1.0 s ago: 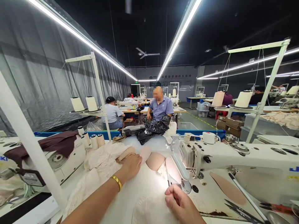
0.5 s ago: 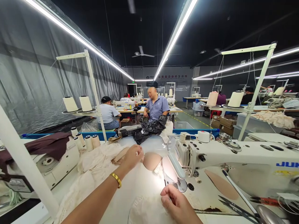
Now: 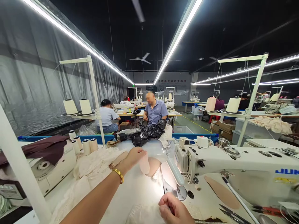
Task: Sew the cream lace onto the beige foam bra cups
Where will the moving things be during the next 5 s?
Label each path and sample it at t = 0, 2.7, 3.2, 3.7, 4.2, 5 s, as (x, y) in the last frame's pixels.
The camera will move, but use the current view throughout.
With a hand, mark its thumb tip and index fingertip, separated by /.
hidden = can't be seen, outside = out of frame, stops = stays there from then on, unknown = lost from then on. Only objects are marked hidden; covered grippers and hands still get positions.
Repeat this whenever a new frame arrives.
beige foam bra cup: (144, 164) (131, 155) (138, 213) outside (154, 188) (169, 196)
cream lace piece: (145, 215) hidden outside outside (159, 191) (169, 206)
left hand: (147, 151)/(144, 154) (127, 155)/(125, 153) (153, 198)/(148, 196) outside/(166, 199) (148, 191)/(147, 199) (164, 202)/(163, 207)

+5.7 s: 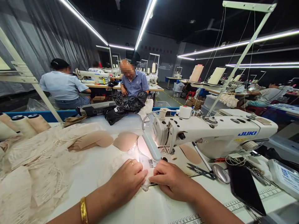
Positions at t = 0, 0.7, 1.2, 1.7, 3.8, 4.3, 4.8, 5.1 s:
beige foam bra cup: (147, 171) (149, 165) (147, 156) (145, 153) (131, 211) (143, 183) (149, 167) (153, 171)
cream lace piece: (145, 182) (148, 177) (150, 172) (150, 171) (135, 219) (144, 201) (150, 189) (159, 197)
left hand: (142, 176)/(146, 177) (147, 172)/(151, 175) (150, 165)/(153, 166) (149, 164)/(151, 165) (119, 187)/(125, 189) unknown
right hand: (160, 178)/(151, 185) (159, 171)/(153, 174) (162, 166)/(156, 168) (163, 166)/(156, 169) unknown

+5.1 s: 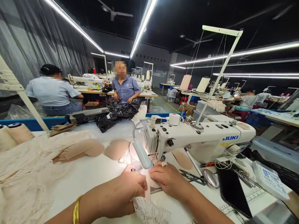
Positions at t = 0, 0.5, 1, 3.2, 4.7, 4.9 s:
beige foam bra cup: (145, 181) (146, 180) (145, 180) (144, 174) (148, 178) (148, 178)
cream lace piece: (150, 210) (150, 205) (150, 203) (150, 182) stops
left hand: (134, 202)/(134, 209) (136, 197)/(136, 203) (138, 195)/(134, 200) (139, 184)/(142, 186) unknown
right hand: (156, 176)/(151, 183) (156, 174)/(149, 178) (158, 174)/(149, 177) (162, 170)/(154, 170) (159, 174)/(146, 166) (160, 174)/(147, 168)

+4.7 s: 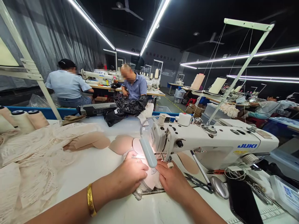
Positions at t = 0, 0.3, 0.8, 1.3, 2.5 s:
beige foam bra cup: (150, 176) (151, 176) (150, 176) (150, 173) (143, 156)
cream lace piece: (151, 180) (152, 181) (152, 180) (151, 179) (141, 158)
right hand: (163, 173)/(149, 164) (163, 173)/(151, 166) (163, 168)/(157, 167) (163, 171)/(157, 172) (159, 175)/(153, 176)

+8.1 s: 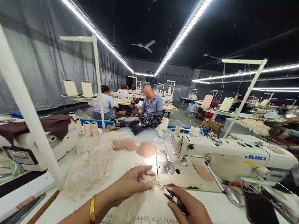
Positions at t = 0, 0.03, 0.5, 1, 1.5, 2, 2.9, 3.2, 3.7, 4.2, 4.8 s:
cream lace piece: (138, 196) (138, 201) (138, 202) (147, 199) (149, 189) (153, 201) (146, 180) (153, 198) (153, 223) (150, 179) (162, 182)
beige foam bra cup: hidden hidden hidden hidden (148, 149) (148, 149) (150, 148) (151, 170) (148, 206) (151, 167) (164, 171)
black thread snips: (175, 199) (173, 199) (167, 186) (201, 195) (211, 195) stops
left hand: (153, 189)/(154, 168) (154, 191)/(155, 169) (142, 183)/(148, 163) (140, 194)/(147, 198) (144, 186)/(146, 185) (152, 176)/(148, 180) (146, 147)/(149, 142) (149, 164)/(146, 165) (157, 197)/(158, 177) (144, 171)/(145, 172) (157, 177)/(157, 183)
right hand: (168, 202)/(166, 194) (168, 202)/(166, 194) (169, 186)/(166, 186) (195, 196)/(194, 185) (159, 196)/(157, 194) (160, 188)/(161, 188) (158, 176)/(160, 184) (165, 171)/(161, 182) (158, 192)/(157, 186) (163, 171)/(159, 177) (170, 178)/(169, 183)

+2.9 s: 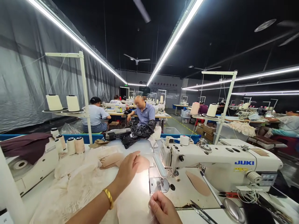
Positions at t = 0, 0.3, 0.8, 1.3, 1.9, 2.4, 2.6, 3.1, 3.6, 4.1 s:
cream lace piece: (135, 205) outside outside (140, 203) (155, 204) (155, 201) (155, 202) (155, 198) (145, 175) (143, 173)
beige foam bra cup: (141, 164) (139, 192) outside (141, 187) (157, 189) (160, 190) (160, 191) (159, 187) (156, 177) (156, 178)
left hand: (137, 162)/(140, 156) (137, 185)/(134, 186) outside/(149, 200) (134, 192)/(135, 194) (149, 199)/(150, 206) (156, 196)/(156, 204) (157, 197)/(157, 203) (158, 195)/(159, 198) (160, 186)/(162, 190) (157, 183)/(159, 188)
right hand: (149, 197)/(152, 207) (156, 191)/(153, 204) (148, 219)/(148, 212) (155, 191)/(151, 199) (165, 197)/(163, 204) (172, 199)/(168, 208) (173, 198)/(169, 207) (170, 195)/(164, 197) stops

